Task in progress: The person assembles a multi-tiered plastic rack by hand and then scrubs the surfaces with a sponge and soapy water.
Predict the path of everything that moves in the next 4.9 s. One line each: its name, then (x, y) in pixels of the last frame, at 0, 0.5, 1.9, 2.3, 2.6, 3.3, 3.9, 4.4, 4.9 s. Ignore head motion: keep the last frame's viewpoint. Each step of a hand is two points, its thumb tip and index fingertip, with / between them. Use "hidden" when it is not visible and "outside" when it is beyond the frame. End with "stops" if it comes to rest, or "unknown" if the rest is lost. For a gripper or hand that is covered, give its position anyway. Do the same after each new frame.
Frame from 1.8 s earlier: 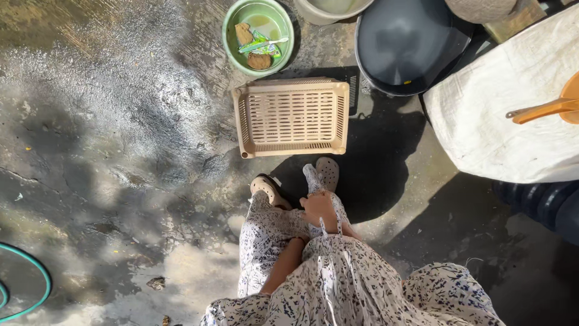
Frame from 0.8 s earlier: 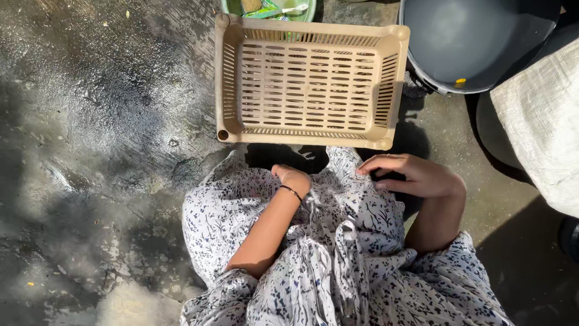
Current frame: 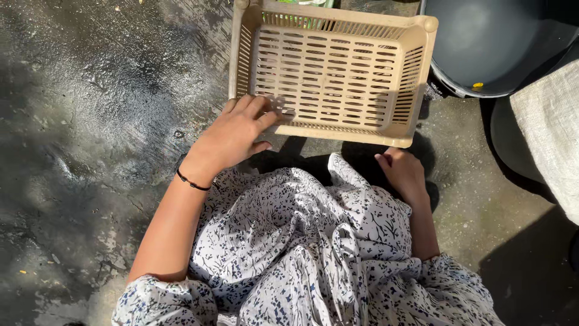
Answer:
beige slotted plastic tray with capped corners: (330, 74) (319, 69) (330, 42) (334, 48) (324, 43) (328, 47) (335, 49) (320, 56) (284, 58)
left hand: (270, 146)/(276, 115) (233, 127)/(233, 104) (252, 106)/(256, 101) (259, 105)/(251, 102) (249, 119)/(254, 101) (233, 25)/outside (226, 39)/(242, 40) (147, 4)/outside (377, 108)/(392, 71)
right hand: (377, 154)/(383, 156) (261, 130)/(261, 109) (264, 98)/(259, 93) (237, 112)/(242, 102) (241, 112)/(247, 100) (229, 21)/outside (225, 20)/(216, 3) outside (378, 103)/(383, 88)

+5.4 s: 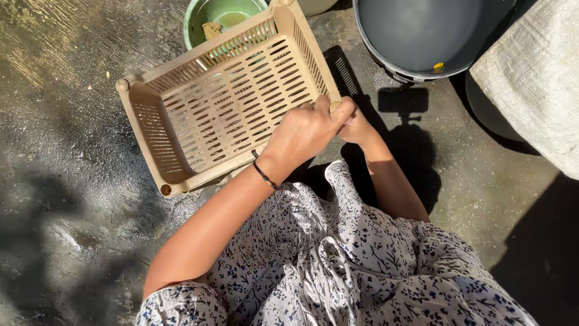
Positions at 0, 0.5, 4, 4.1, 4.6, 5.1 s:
beige slotted plastic tray with capped corners: (231, 100) (227, 100) (294, 122) (313, 115) (414, 46) (421, 23)
beige slotted plastic tray with onion scraps: hidden (229, 175) hidden (216, 132) (216, 132) (291, 126)
beige plastic tube: hidden hidden hidden (197, 108) (197, 108) (202, 93)
beige plastic tube: hidden hidden hidden hidden (338, 147) (351, 146)
beige plastic tube: hidden hidden hidden hidden (324, 58) (341, 51)
left hand: (332, 117)/(339, 103) (326, 107)/(333, 88) (190, 52)/(190, 63) (188, 67)/(195, 67) (223, 147)/(201, 126) (220, 154)/(222, 153)
right hand: (325, 123)/(331, 117) (320, 112)/(326, 107) (342, 125)/(346, 89) (373, 113)/(368, 84) (443, 79)/(422, 72) (441, 90)/(444, 82)

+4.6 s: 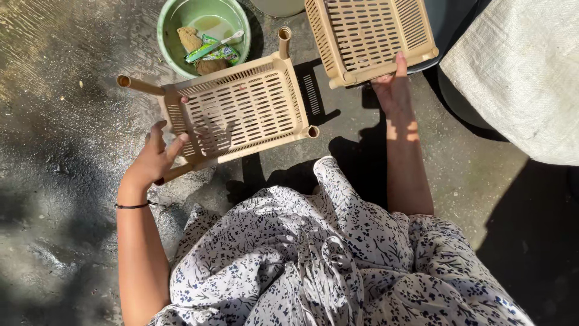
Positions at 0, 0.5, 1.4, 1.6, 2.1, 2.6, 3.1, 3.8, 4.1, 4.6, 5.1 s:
beige slotted plastic tray with capped corners: (369, 25) (360, 12) stops
beige slotted plastic tray with onion scraps: (240, 110) (245, 104) (231, 95) (234, 93) (246, 90) (253, 92) (265, 116) (265, 116) (265, 114) (273, 110) (278, 107)
beige plastic tube: (175, 174) (173, 171) (170, 165) (187, 157) (187, 159) (170, 74) (169, 120) (164, 93) (162, 91) (382, 55) hidden
beige plastic tube: (141, 86) (147, 72) (116, 87) (119, 88) (126, 90) (140, 80) (135, 112) (122, 93) (122, 89) (373, 45) hidden
beige plastic tube: (308, 132) (320, 129) (328, 106) (329, 105) (346, 97) (346, 111) (355, 120) (351, 126) (351, 123) (353, 125) (368, 124)
beige plastic tube: (284, 43) (298, 34) (288, 21) (290, 19) (302, 7) (323, 9) (318, 29) (320, 31) (317, 32) (321, 35) (339, 39)
left hand: (186, 136)/(162, 118) (180, 142)/(186, 143) (199, 167)/(175, 140) (205, 157)/(191, 140) (216, 154)/(215, 145) (188, 145)/(179, 105) (193, 117)/(178, 100) (196, 117)/(172, 93) (193, 118)/(182, 101) (229, 114)/(213, 93) (286, 163)/(308, 135)
right hand: (399, 53)/(380, 50) (398, 65)/(402, 57) (211, 159)/(203, 141) (177, 175)/(166, 150) (170, 165)/(194, 163) (168, 80)/(167, 69) (147, 123)/(163, 121) (136, 98)/(143, 98) (131, 85)/(139, 84) (409, 9)/(393, 22) unknown

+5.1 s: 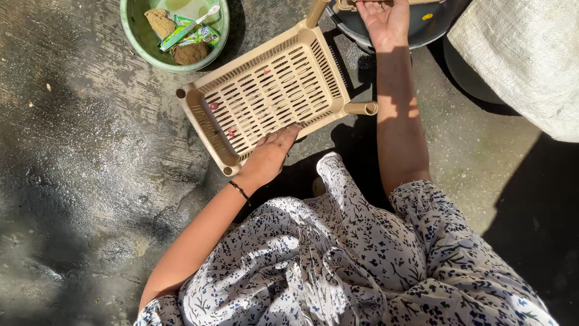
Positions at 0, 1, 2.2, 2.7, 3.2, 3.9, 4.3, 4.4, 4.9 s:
beige slotted plastic tray with onion scraps: (264, 98) (261, 102) (265, 99) (264, 102) (265, 99) (261, 90) (243, 118) (241, 118) (239, 141)
beige slotted plastic tray with short feet: hidden hidden hidden hidden hidden (257, 151) (299, 155) (294, 157) (288, 189)
beige plastic tube: (360, 109) (368, 127) hidden hidden hidden hidden hidden hidden hidden
beige plastic tube: (317, 12) (317, 12) (317, 12) (338, 16) (390, 17) hidden hidden hidden hidden
left hand: (277, 156)/(298, 126) (314, 129)/(329, 109) (336, 133)/(329, 105) (321, 98)/(305, 63) (338, 103)/(315, 70) (308, 129)/(311, 105) (302, 122)/(296, 90) (294, 114)/(291, 85) (295, 115)/(294, 92)

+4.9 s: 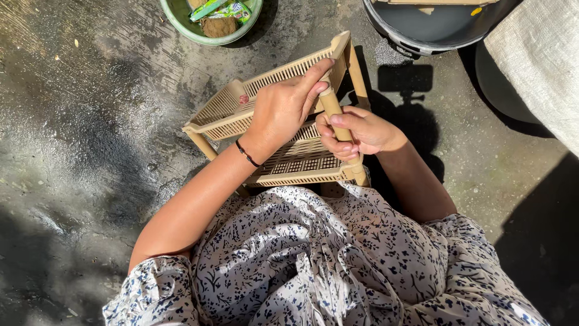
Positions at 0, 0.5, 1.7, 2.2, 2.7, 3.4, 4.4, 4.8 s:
beige slotted plastic tray with onion scraps: (264, 100) (257, 102) (263, 96) (266, 101) (274, 82) (246, 129) (241, 75) (269, 63)
beige slotted plastic tray with short feet: (303, 158) (302, 147) (339, 111) (354, 118) (349, 110) (335, 148) (311, 69) (327, 81)
left hand: (325, 83)/(328, 58) (318, 80)/(324, 55) (349, 154)/(335, 126) (343, 200)/(307, 185) (336, 178)/(308, 163) (312, 115)/(316, 106) (321, 129)/(313, 126) (318, 155)/(312, 149)
right hand: (332, 121)/(334, 135) (325, 101)/(339, 99) (330, 164)/(340, 149) (349, 181)/(357, 168) (387, 71)/(400, 38) (329, 129)/(342, 101) (327, 145)/(339, 119) (321, 150)/(324, 136)

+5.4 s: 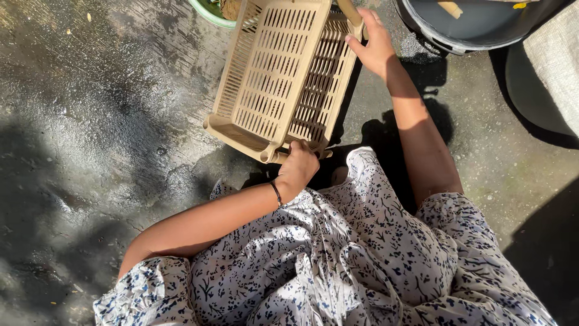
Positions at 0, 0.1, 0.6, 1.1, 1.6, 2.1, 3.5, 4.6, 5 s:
beige slotted plastic tray with onion scraps: (271, 72) (271, 72) (233, 92) (245, 85) (258, 74) (229, 67) (224, 60) (301, 62) (308, 66)
beige slotted plastic tray with short feet: (326, 81) (326, 81) (287, 79) (332, 79) (362, 74) (358, 69) (336, 53) (352, 129) (352, 129)
left hand: (301, 162)/(298, 161) (301, 162)/(299, 160) (335, 72)/(337, 38) (321, 119)/(320, 109) (338, 164)/(322, 146) (303, 44)/outside (295, 110)/(314, 92) (339, 171)/(338, 161) (332, 173)/(329, 157)
right hand: (350, 37)/(358, 7) (347, 33)/(353, 6) (333, 72)/(351, 42) (332, 126)/(356, 100) (356, 126)/(386, 117) (332, 126)/(354, 128) (358, 106)/(380, 105) (385, 52)/(337, 52) (349, 68)/(343, 48)

